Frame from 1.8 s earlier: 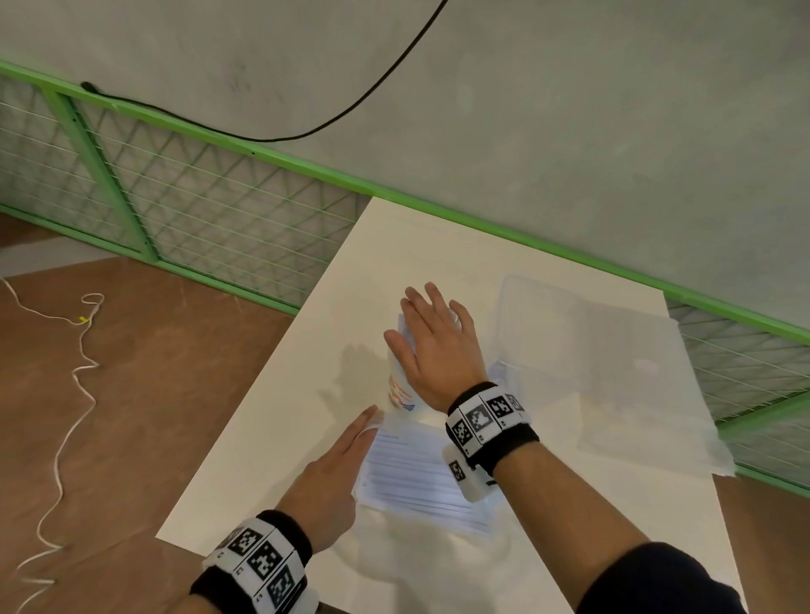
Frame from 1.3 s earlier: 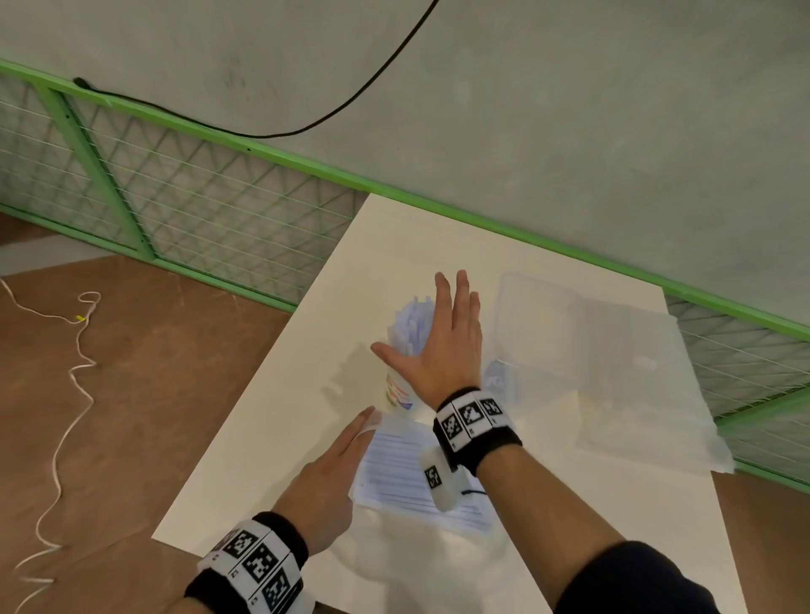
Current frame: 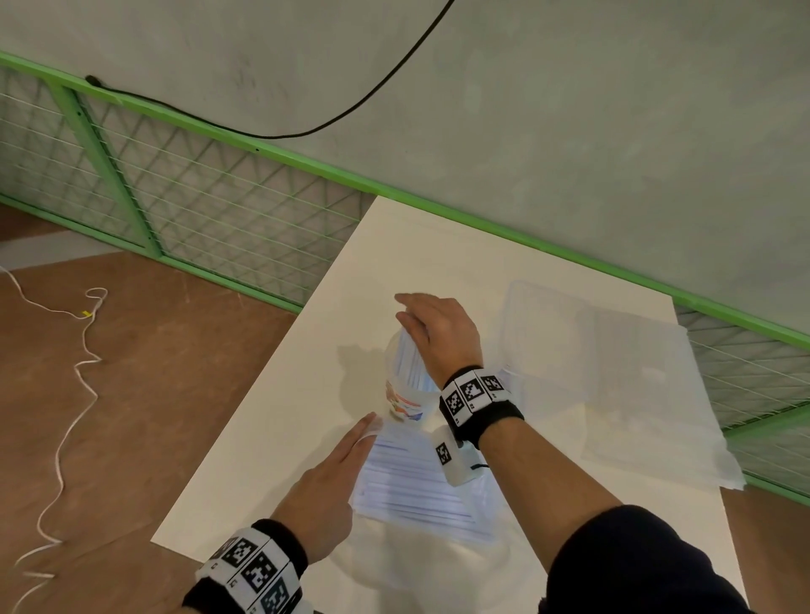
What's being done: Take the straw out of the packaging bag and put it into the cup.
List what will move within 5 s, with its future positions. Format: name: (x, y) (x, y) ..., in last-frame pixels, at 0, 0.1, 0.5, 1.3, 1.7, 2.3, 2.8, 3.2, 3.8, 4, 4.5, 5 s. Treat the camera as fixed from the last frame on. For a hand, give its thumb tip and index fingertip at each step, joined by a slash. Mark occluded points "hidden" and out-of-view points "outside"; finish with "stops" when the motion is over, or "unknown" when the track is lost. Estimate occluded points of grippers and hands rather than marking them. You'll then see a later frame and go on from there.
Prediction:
translucent plastic cup: (409, 386) (410, 386) (397, 373) (402, 374) (399, 372) stops
left hand: (331, 502)/(382, 421) (330, 502)/(383, 421) (331, 500)/(382, 421) (327, 502)/(381, 422) (331, 499)/(381, 419) (340, 493)/(383, 414) (334, 498)/(381, 417) (335, 498)/(380, 418) (335, 496)/(379, 416) (339, 493)/(380, 417) (353, 497)/(398, 421) (341, 496)/(387, 420)
right hand: (403, 313)/(401, 295) (408, 315)/(405, 301) (417, 307)/(415, 291) (413, 300)/(414, 297) (411, 317)/(410, 306) (404, 361)/(390, 335) (400, 311)/(407, 273) (407, 289)/(405, 284) (430, 278)/(415, 266) (404, 437)/(381, 443) (413, 557)/(406, 530) (411, 516)/(403, 502)

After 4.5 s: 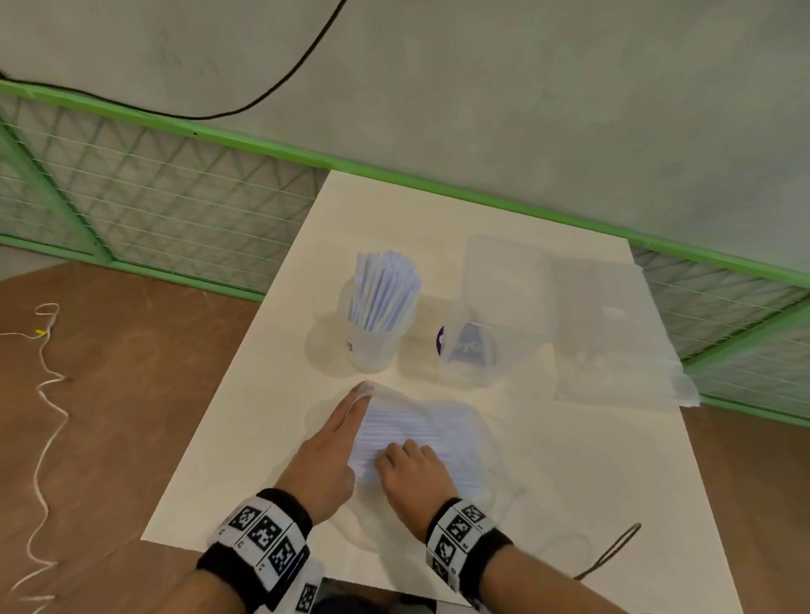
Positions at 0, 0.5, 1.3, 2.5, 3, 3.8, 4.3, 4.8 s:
bunch of wrapped straws: hidden hidden (427, 459) (356, 284) hidden hidden hidden hidden
bunch of wrapped straws: hidden hidden hidden hidden hidden (425, 441) (441, 299) (391, 279)
left hand: (338, 465)/(373, 387) (326, 466)/(362, 388) (328, 460)/(355, 383) (326, 466)/(358, 383) (334, 463)/(370, 385) (325, 464)/(358, 383) (324, 468)/(358, 385) (322, 462)/(358, 380)
right hand: (405, 513)/(395, 490) (398, 476)/(390, 465) (392, 452)/(405, 454) (390, 303)/(373, 300) (410, 518)/(395, 486) (393, 437)/(400, 455) (411, 287)/(411, 292) (371, 264)/(383, 250)

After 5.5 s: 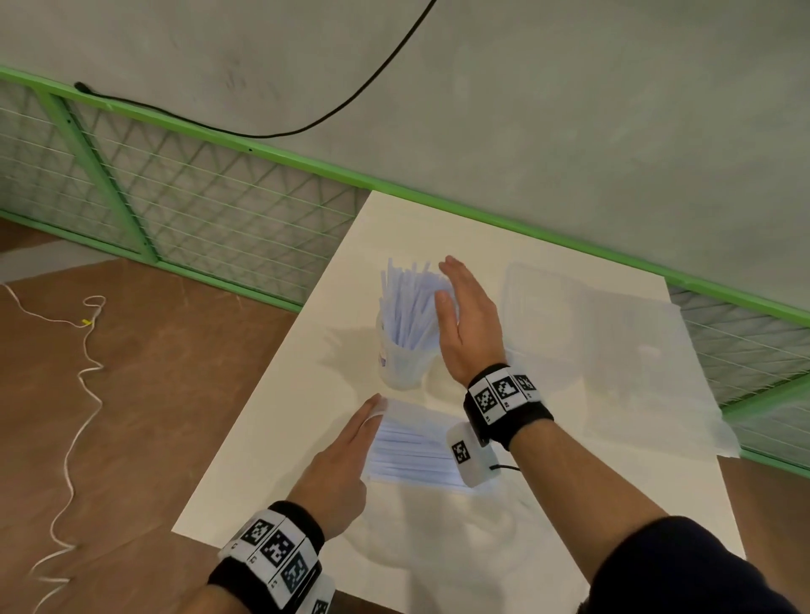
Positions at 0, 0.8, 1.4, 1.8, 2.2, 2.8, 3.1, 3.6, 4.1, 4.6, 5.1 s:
left hand: (346, 474)/(386, 398) (346, 476)/(384, 398) (348, 475)/(384, 399) (343, 476)/(382, 399) (342, 477)/(383, 402) (342, 476)/(383, 400) (349, 472)/(388, 397) (365, 468)/(401, 396) (373, 468)/(408, 396) (363, 473)/(397, 399) (360, 474)/(392, 401)
right hand: (440, 292)/(441, 266) (382, 303)/(386, 274) (389, 304)/(395, 270) (380, 290)/(381, 278) (391, 294)/(390, 274) (395, 291)/(400, 284) (397, 287)/(398, 268) (432, 520)/(414, 485) (434, 525)/(424, 509) (425, 499)/(420, 490) (422, 487)/(419, 481)

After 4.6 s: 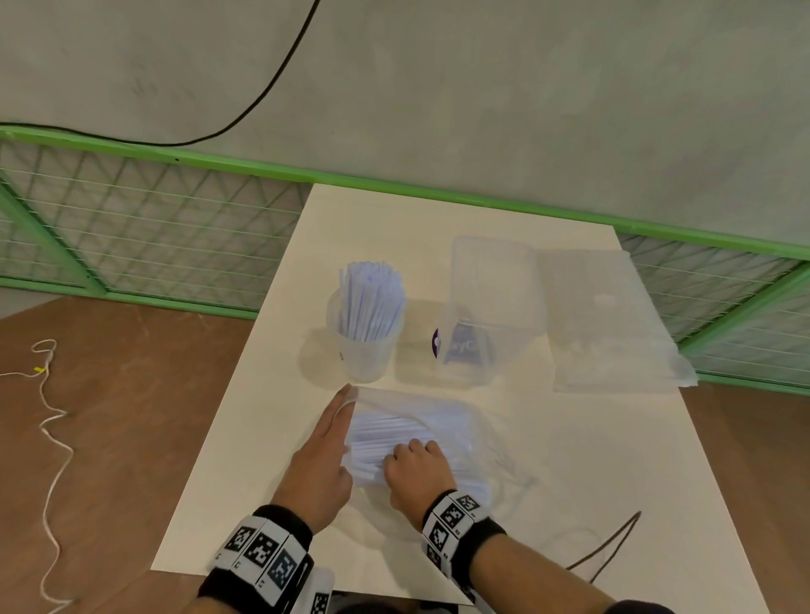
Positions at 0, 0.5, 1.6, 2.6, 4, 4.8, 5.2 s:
bunch of wrapped straws: hidden (428, 479) (420, 448) (453, 360) hidden hidden hidden
right hand: (408, 483)/(402, 476) (402, 472)/(400, 467) (403, 452)/(413, 458) (423, 359)/(428, 359) (367, 405)/(344, 405) (426, 512)/(412, 490) (415, 462)/(403, 449)

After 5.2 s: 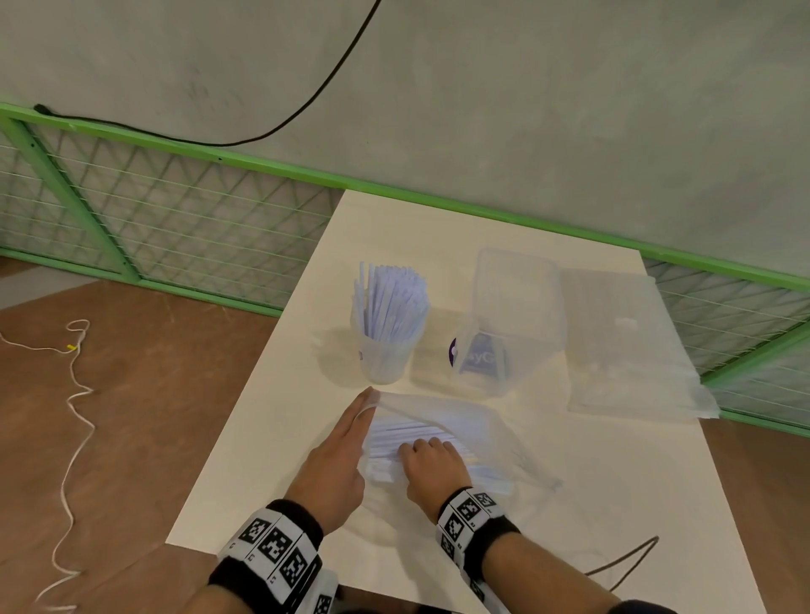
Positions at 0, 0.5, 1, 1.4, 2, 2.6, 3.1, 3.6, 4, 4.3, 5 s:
bunch of wrapped straws: hidden (429, 475) (456, 454) (469, 423) (414, 258) hidden hidden hidden hidden hidden hidden
left hand: (348, 470)/(379, 393) (343, 470)/(374, 391) (347, 462)/(376, 385) (347, 464)/(374, 387) (342, 463)/(368, 384) (340, 461)/(370, 382) (340, 461)/(369, 383) (340, 461)/(367, 384) (339, 463)/(366, 384) (339, 463)/(368, 385) (364, 470)/(399, 395)
right hand: (425, 467)/(413, 453) (407, 476)/(409, 454) (422, 451)/(434, 466) (444, 413)/(462, 430) (392, 241)/(408, 257) (375, 300)/(387, 254) (352, 305)/(357, 266) (353, 289)/(360, 263) (372, 284)/(362, 262) (366, 282)/(354, 264) (431, 506)/(423, 483)

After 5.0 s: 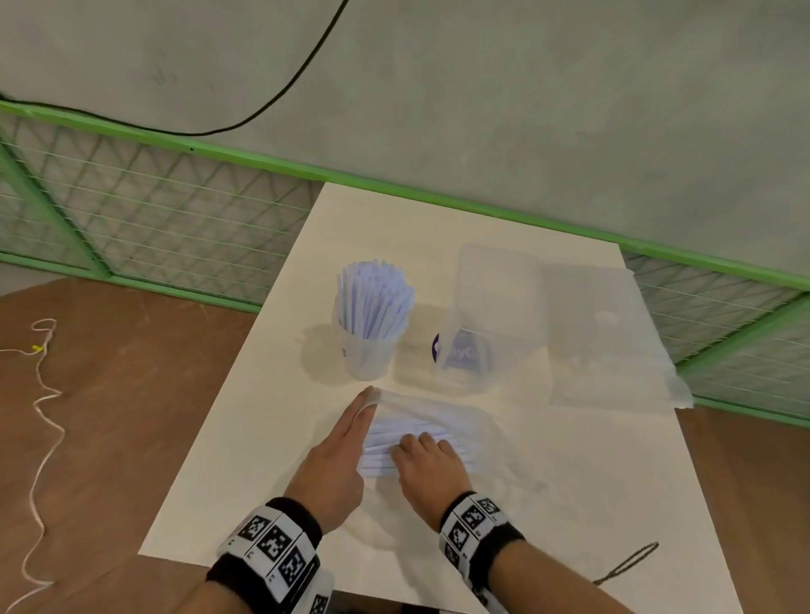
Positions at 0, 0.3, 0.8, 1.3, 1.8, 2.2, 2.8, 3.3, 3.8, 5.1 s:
bunch of wrapped straws: hidden hidden (427, 473) (436, 475) (448, 458) (472, 341) (382, 282) hidden hidden hidden
bunch of wrapped straws: hidden hidden hidden (400, 434) (400, 434) (400, 434) (400, 434) (400, 434) (400, 434) (409, 465)
left hand: (346, 471)/(381, 395) (341, 464)/(372, 387) (338, 463)/(366, 384) (334, 463)/(364, 383) (337, 458)/(366, 380) (335, 461)/(368, 382) (330, 466)/(359, 384) (330, 467)/(360, 386) (329, 467)/(359, 387) (324, 460)/(356, 381)
right hand: (415, 504)/(406, 482) (419, 500)/(410, 481) (408, 470)/(406, 459) (399, 470)/(402, 452) (421, 463)/(451, 481) (444, 334)/(450, 344) (349, 288)/(368, 278) (360, 315)/(358, 274) (330, 300)/(332, 274) (390, 468)/(417, 476)

